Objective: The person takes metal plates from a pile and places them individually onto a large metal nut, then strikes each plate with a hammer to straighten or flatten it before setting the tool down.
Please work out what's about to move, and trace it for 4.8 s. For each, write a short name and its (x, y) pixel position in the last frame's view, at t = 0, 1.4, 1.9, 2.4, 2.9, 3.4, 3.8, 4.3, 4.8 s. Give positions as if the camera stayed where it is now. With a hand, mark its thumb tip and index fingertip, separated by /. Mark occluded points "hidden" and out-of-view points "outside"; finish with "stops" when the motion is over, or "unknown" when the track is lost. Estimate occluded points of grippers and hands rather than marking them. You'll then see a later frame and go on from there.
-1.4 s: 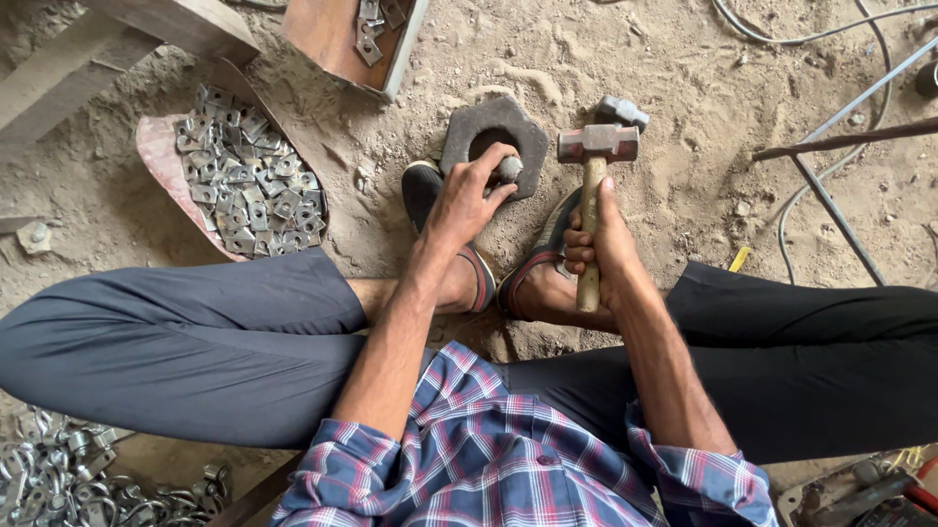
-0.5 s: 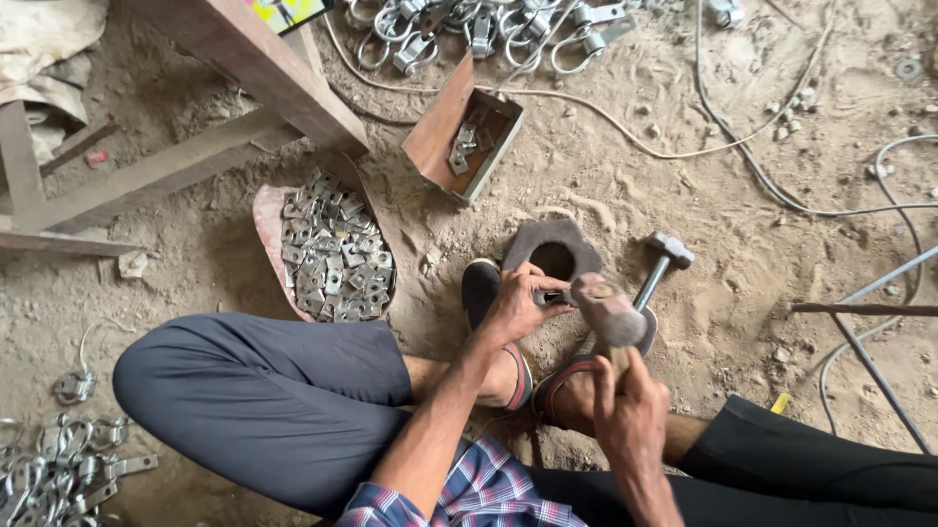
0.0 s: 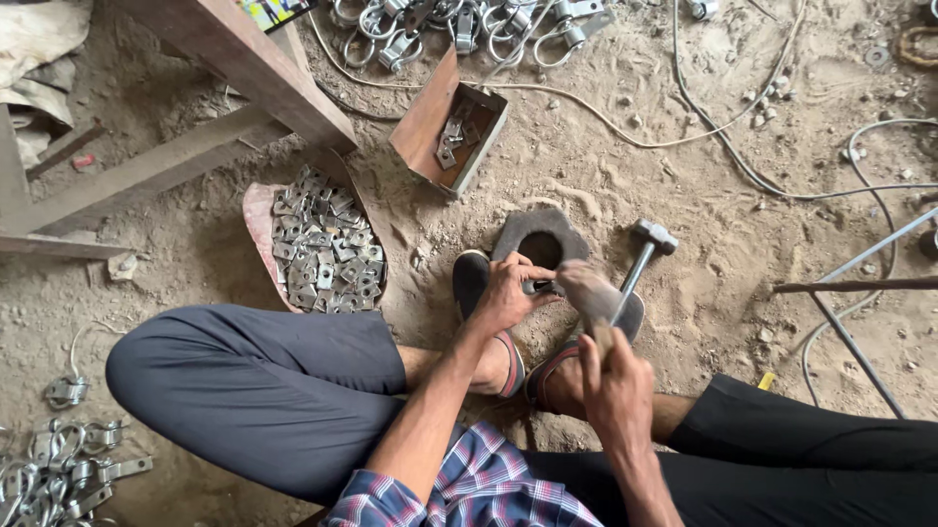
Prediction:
wooden-handled sledge hammer: (598, 313) (626, 305) (632, 298) (640, 294) (636, 292) (645, 292) (648, 292) (651, 291) (639, 294)
steel punch: (539, 287) (531, 253) hidden hidden hidden (535, 262) (539, 239) (551, 261) (553, 276)
left hand: (560, 302)/(554, 276) (548, 266)/(550, 248) (535, 291)/(542, 272) (547, 298)/(540, 291) (546, 293)/(538, 295) (522, 283)/(536, 257) (543, 247)/(542, 232) (552, 260)/(557, 241) (572, 291)/(566, 252)
right hand: (588, 338)/(593, 351) (622, 330)/(612, 365) (636, 327)/(623, 361) (639, 321)/(624, 356) (635, 319)/(620, 353) (645, 317)/(627, 354) (650, 319)/(630, 354) (655, 319)/(633, 355) (640, 323)/(625, 359)

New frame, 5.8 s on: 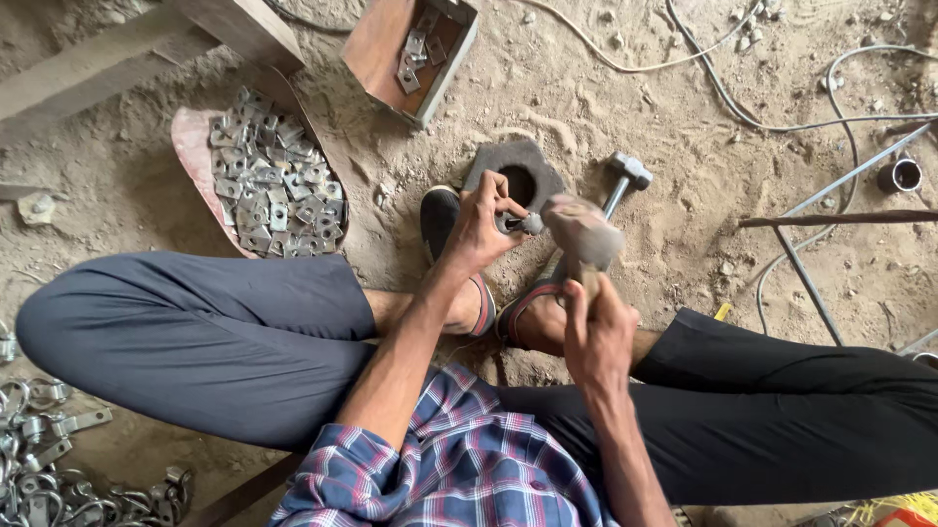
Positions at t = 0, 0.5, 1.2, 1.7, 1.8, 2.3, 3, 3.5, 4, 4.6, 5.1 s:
wooden-handled sledge hammer: (585, 255) (606, 245) (604, 242) (564, 267) (574, 268) (590, 262) (623, 239) (586, 253) (562, 258) (558, 254) (573, 261)
steel punch: (520, 224) (504, 202) (513, 214) (511, 228) (512, 223) (501, 222) (500, 197) (509, 212) (505, 219) stops
left hand: (534, 226)/(505, 192) (521, 215)/(506, 169) (526, 226)/(530, 202) (525, 232)/(530, 214) (524, 233)/(529, 214) (516, 234)/(518, 207) (504, 208)/(501, 182) (524, 219)/(520, 184) (519, 228)/(502, 142) (521, 232)/(497, 140) (521, 233)/(491, 140)
right hand: (572, 279)/(573, 288) (600, 270)/(588, 301) (596, 268)/(587, 298) (555, 294)/(571, 292) (557, 295)/(572, 294) (578, 287)/(582, 296) (611, 263)/(597, 295) (576, 275)/(578, 288) (553, 282)/(569, 294) stops

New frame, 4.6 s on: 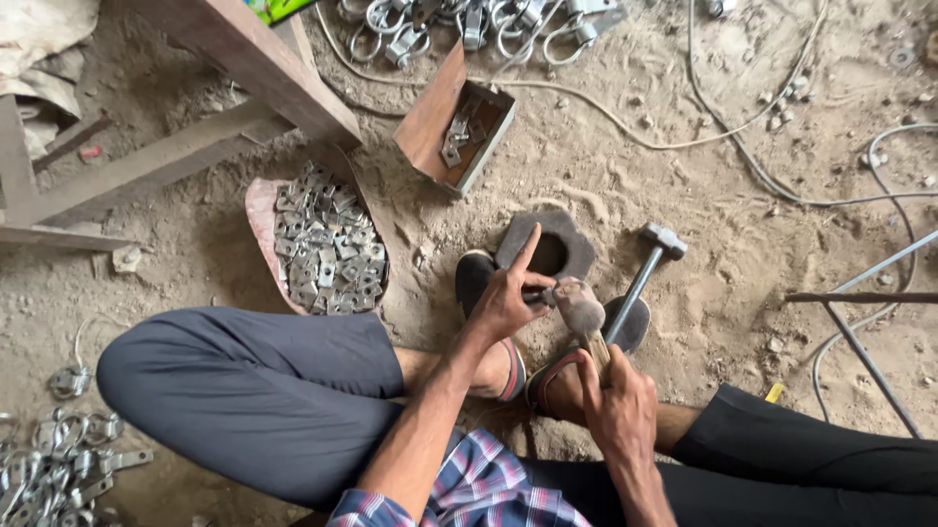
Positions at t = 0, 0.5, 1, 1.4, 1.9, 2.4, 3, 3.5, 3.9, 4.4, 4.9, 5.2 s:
wooden-handled sledge hammer: (589, 329) (603, 337) (619, 326) (628, 321) (616, 319) (584, 332) (585, 334) (604, 354) (588, 341) (594, 322) (639, 316) (633, 316)
steel punch: (542, 296) (541, 295) (530, 281) (531, 280) (537, 289) (540, 299) (543, 299) (546, 305) (542, 298) (543, 297) (538, 292) (551, 292)
left hand: (554, 306)/(532, 222) (553, 307)/(526, 222) (545, 296)/(541, 264) (540, 289)/(539, 268) (553, 300)/(555, 285) (551, 305)/(563, 287) (558, 304)/(562, 288) (560, 311)/(564, 288) (563, 306)/(564, 287) (561, 304)/(559, 284) (556, 298)/(559, 282) (568, 299)/(573, 276)
right hand: (582, 356)/(596, 367) (586, 359)/(596, 366) (607, 351)/(609, 365) (620, 345)/(615, 374) (609, 344)/(608, 364) (581, 363)/(595, 368) (583, 364)/(601, 359) (585, 360)/(602, 362) (578, 365)/(593, 362) (589, 350)/(592, 376) (635, 342)/(622, 378) (634, 345)/(620, 377)

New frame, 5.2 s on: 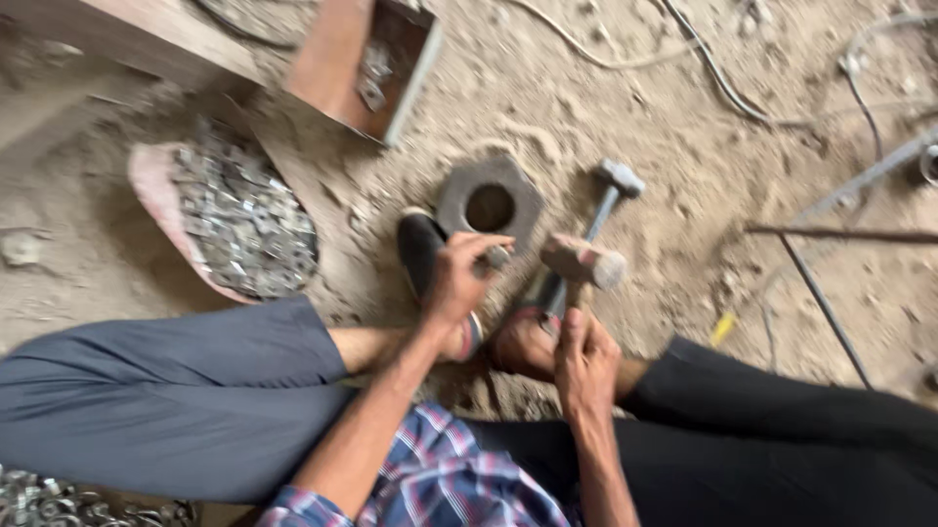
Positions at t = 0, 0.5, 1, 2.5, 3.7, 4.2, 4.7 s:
wooden-handled sledge hammer: (579, 281) (565, 268) (556, 306) (533, 274) (600, 311) (616, 321) (616, 321)
steel punch: (491, 259) (493, 245) (481, 208) hidden hidden hidden (477, 220)
left hand: (510, 266)/(514, 240) (509, 237)/(503, 273) (503, 198)/(508, 167) (474, 253)/(480, 257) (498, 254)/(497, 243) (486, 244)/(485, 241) (499, 250)/(489, 237)
right hand: (579, 314)/(566, 344) (606, 299)/(569, 328) (599, 305)/(566, 336) (603, 271)/(600, 307) (596, 295)/(624, 275) (571, 264)/(603, 245) (598, 267)/(610, 248)

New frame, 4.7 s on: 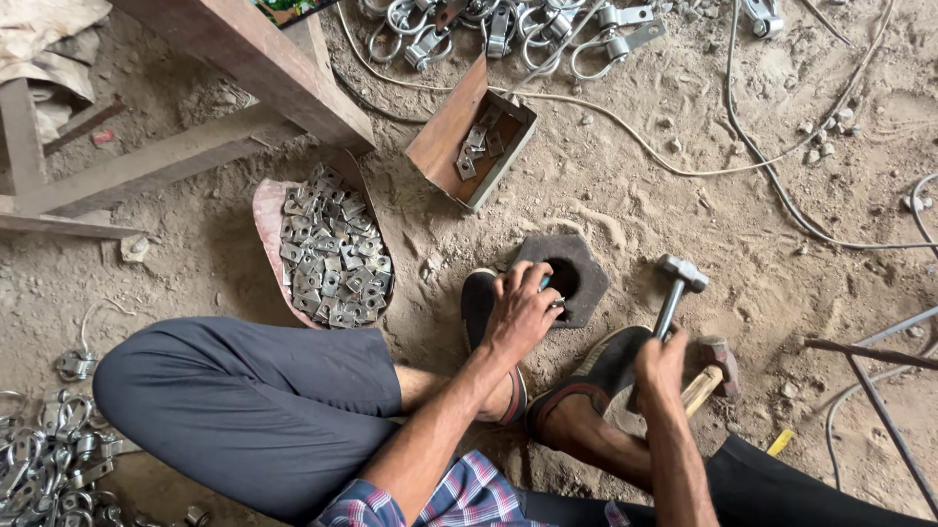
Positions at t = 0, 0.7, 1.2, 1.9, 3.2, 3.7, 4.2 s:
small steel-handled hammer: (671, 302) (704, 294) (594, 339) (603, 334) stops
right hand: (655, 346)/(668, 328) (712, 341)/(701, 333) (617, 365)/(624, 363) (626, 358)/(633, 364) (628, 350)/(641, 365) (626, 350)/(641, 363) (620, 350)/(636, 363)

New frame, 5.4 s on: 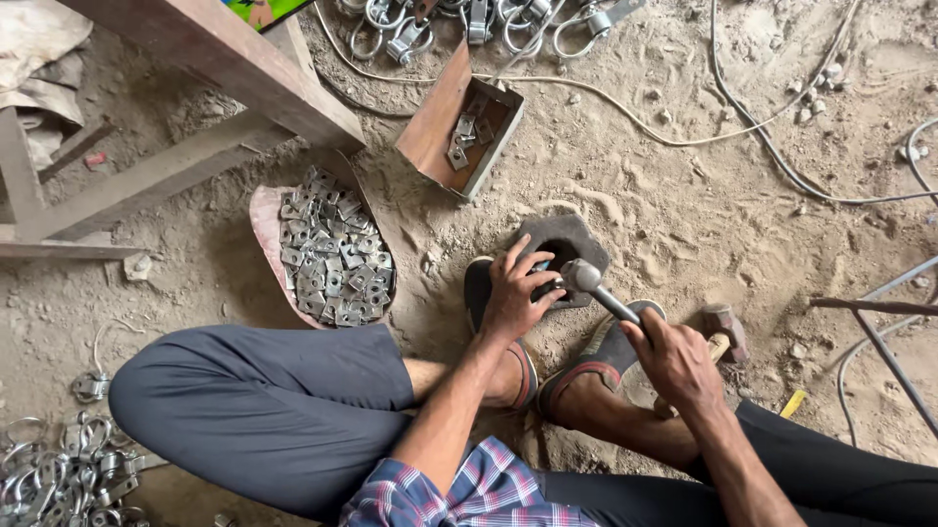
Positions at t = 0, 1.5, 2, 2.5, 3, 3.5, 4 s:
small steel-handled hammer: (604, 299) (617, 271) (623, 271) (633, 270) (622, 269) (613, 272) (598, 296)
steel punch: (539, 266) (462, 243) (499, 242) (500, 252) stops
small bent metal plate: (560, 285) hidden hidden (539, 274) (549, 280) stops
left hand: (560, 293)/(554, 281) (482, 233)/(464, 232) (502, 267)/(484, 247) (549, 283)/(542, 264) (558, 285)/(551, 261) (561, 286)/(550, 249) (559, 287)/(547, 248)
right hand: (624, 327)/(642, 335) (633, 306)/(651, 317) (639, 304)/(653, 318) (648, 298)/(661, 312) (638, 298)/(655, 317) (631, 307)/(651, 321) (613, 322)/(638, 331)

